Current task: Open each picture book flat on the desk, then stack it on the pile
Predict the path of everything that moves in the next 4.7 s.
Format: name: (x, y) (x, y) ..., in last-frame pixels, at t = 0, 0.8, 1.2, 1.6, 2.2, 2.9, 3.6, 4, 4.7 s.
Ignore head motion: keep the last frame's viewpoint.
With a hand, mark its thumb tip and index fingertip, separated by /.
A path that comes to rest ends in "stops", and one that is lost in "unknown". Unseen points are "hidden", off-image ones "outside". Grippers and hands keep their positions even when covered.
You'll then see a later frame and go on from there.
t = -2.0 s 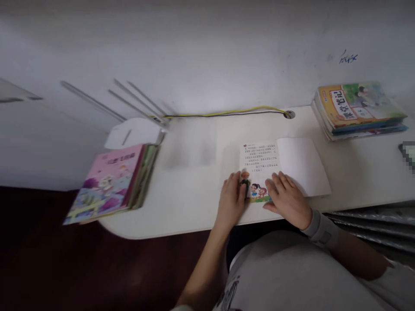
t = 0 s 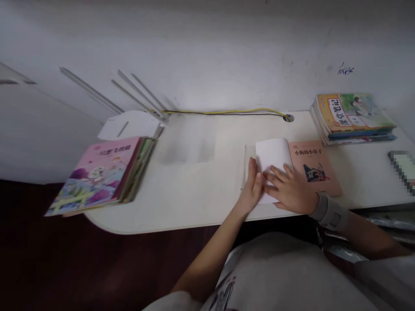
yellow picture book with house illustration: (293, 170) (282, 169) (285, 166) (288, 166) (287, 166) (288, 169) (289, 170) stops
clear plastic book cover: (250, 168) (238, 171) (242, 170) (242, 170) (242, 171) (244, 172) (244, 173) (241, 175) (240, 178)
left hand: (258, 174)/(251, 158) (254, 181)/(248, 160) (259, 182)/(252, 163) (255, 181)/(250, 164) (264, 185)/(254, 166) (266, 187)/(256, 165) (263, 185)/(255, 165) (243, 174)/(236, 158) (243, 166)/(248, 156)
right hand: (273, 204)/(261, 187) (250, 167)/(245, 156) (261, 169)/(259, 158) (265, 165)/(261, 152) (260, 151)/(259, 143) (261, 153)/(263, 148) (263, 156)/(263, 150) stops

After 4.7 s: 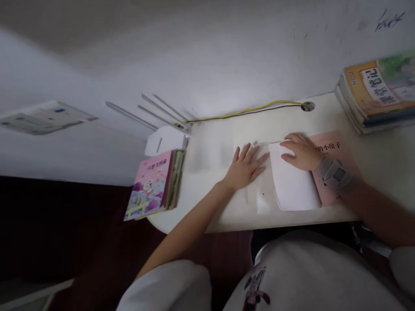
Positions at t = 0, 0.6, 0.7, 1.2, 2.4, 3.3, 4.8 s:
yellow picture book with house illustration: (313, 171) (313, 171) (313, 171) (312, 173) (309, 174) (305, 173) (300, 176)
clear plastic book cover: (262, 180) (262, 180) (262, 180) (263, 175) (260, 182) (259, 183) (251, 184)
left hand: (263, 168)/(267, 156) (267, 158)/(267, 148) (265, 159)/(265, 149) (262, 200)/(267, 185) (259, 203)/(262, 188) (306, 206)/(312, 190) (268, 216)/(264, 196)
right hand: (283, 155)/(280, 146) (284, 155)/(280, 150) (285, 154)/(280, 150) (281, 154)/(280, 143) (292, 173)/(291, 151) (290, 154)/(286, 141) (293, 212)/(284, 180)

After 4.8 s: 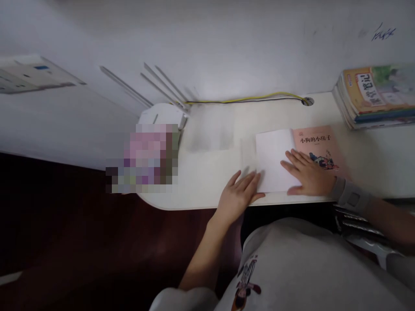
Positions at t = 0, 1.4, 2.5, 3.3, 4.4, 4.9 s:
yellow picture book with house illustration: (296, 160) (304, 154) (304, 148) (297, 150) (300, 151) (294, 151)
clear plastic book cover: (250, 164) (302, 147) (303, 140) (297, 145) (300, 146) (294, 148)
left hand: (264, 193)/(262, 174) (277, 154)/(267, 133) (276, 127)/(274, 129) (281, 130)/(279, 115) (284, 145)/(274, 132) (298, 154)/(292, 137)

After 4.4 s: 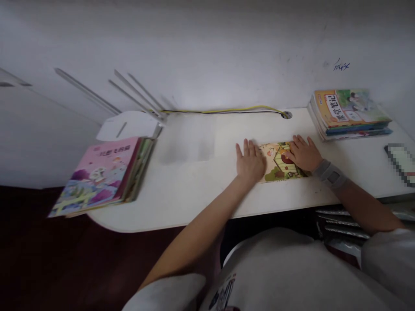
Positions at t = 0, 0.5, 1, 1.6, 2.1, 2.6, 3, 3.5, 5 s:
yellow picture book with house illustration: (280, 162) (272, 155) (274, 156) (272, 158) (272, 157) (273, 160) (275, 163) (275, 165) (351, 103)
clear plastic book cover: (280, 157) (274, 158) (275, 158) (268, 147) (272, 156) (273, 157) (275, 159) (273, 161) (347, 106)
left hand: (265, 156)/(256, 144) (278, 165)/(272, 149) (261, 160)/(249, 147) (246, 144)/(240, 135) (251, 144)/(249, 145) (253, 142)/(247, 150) (251, 146)/(247, 145) (255, 143)/(249, 149) (316, 117)/(314, 109)
right hand: (285, 152)/(288, 142) (270, 173)/(269, 148) (284, 164)/(285, 144) (281, 151)/(281, 141) (287, 144)/(283, 142) (288, 136)/(296, 146) (292, 142)/(295, 142) (283, 154)/(284, 148) unknown

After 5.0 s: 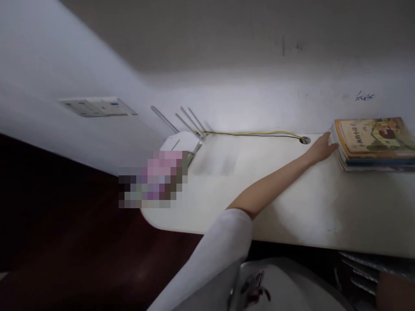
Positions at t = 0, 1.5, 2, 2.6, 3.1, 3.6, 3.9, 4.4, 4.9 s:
pink picture book: (158, 175) (158, 175) (182, 171) (228, 163) (261, 186) (263, 189) (261, 185) (277, 186) (273, 187)
clear plastic book cover: hidden (261, 181) (271, 188) (272, 195) (290, 191) (290, 191) (291, 189) (316, 184) (312, 188)
left hand: (336, 145)/(334, 136) (230, 198)/(239, 189) unknown

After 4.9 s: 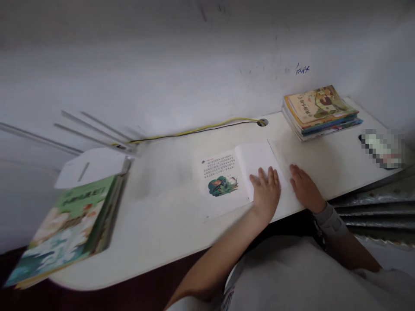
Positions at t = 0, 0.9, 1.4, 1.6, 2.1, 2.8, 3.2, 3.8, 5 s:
pink picture book: (243, 178) (252, 183) (253, 183) (254, 184) (253, 182) (250, 180) (255, 181) (256, 186) (264, 171)
clear plastic book cover: (280, 166) (286, 170) (289, 170) (289, 170) (290, 168) (286, 169) (288, 168) (295, 169) (295, 169)
left hand: (273, 184)/(278, 171) (284, 192)/(288, 181) (285, 196)/(291, 185) (286, 194)/(289, 184) (285, 202)/(282, 178) (224, 199)/(207, 181) (224, 199)/(218, 184) (214, 194)/(218, 184) (233, 194)/(223, 176)
right hand: (292, 180)/(288, 164) (291, 181)/(289, 170) (294, 184)/(289, 172) (294, 185)/(289, 173) (296, 184)/(290, 172) (280, 194)/(275, 178) (282, 193)/(279, 178) (275, 177)/(272, 168) (261, 211)/(267, 181)

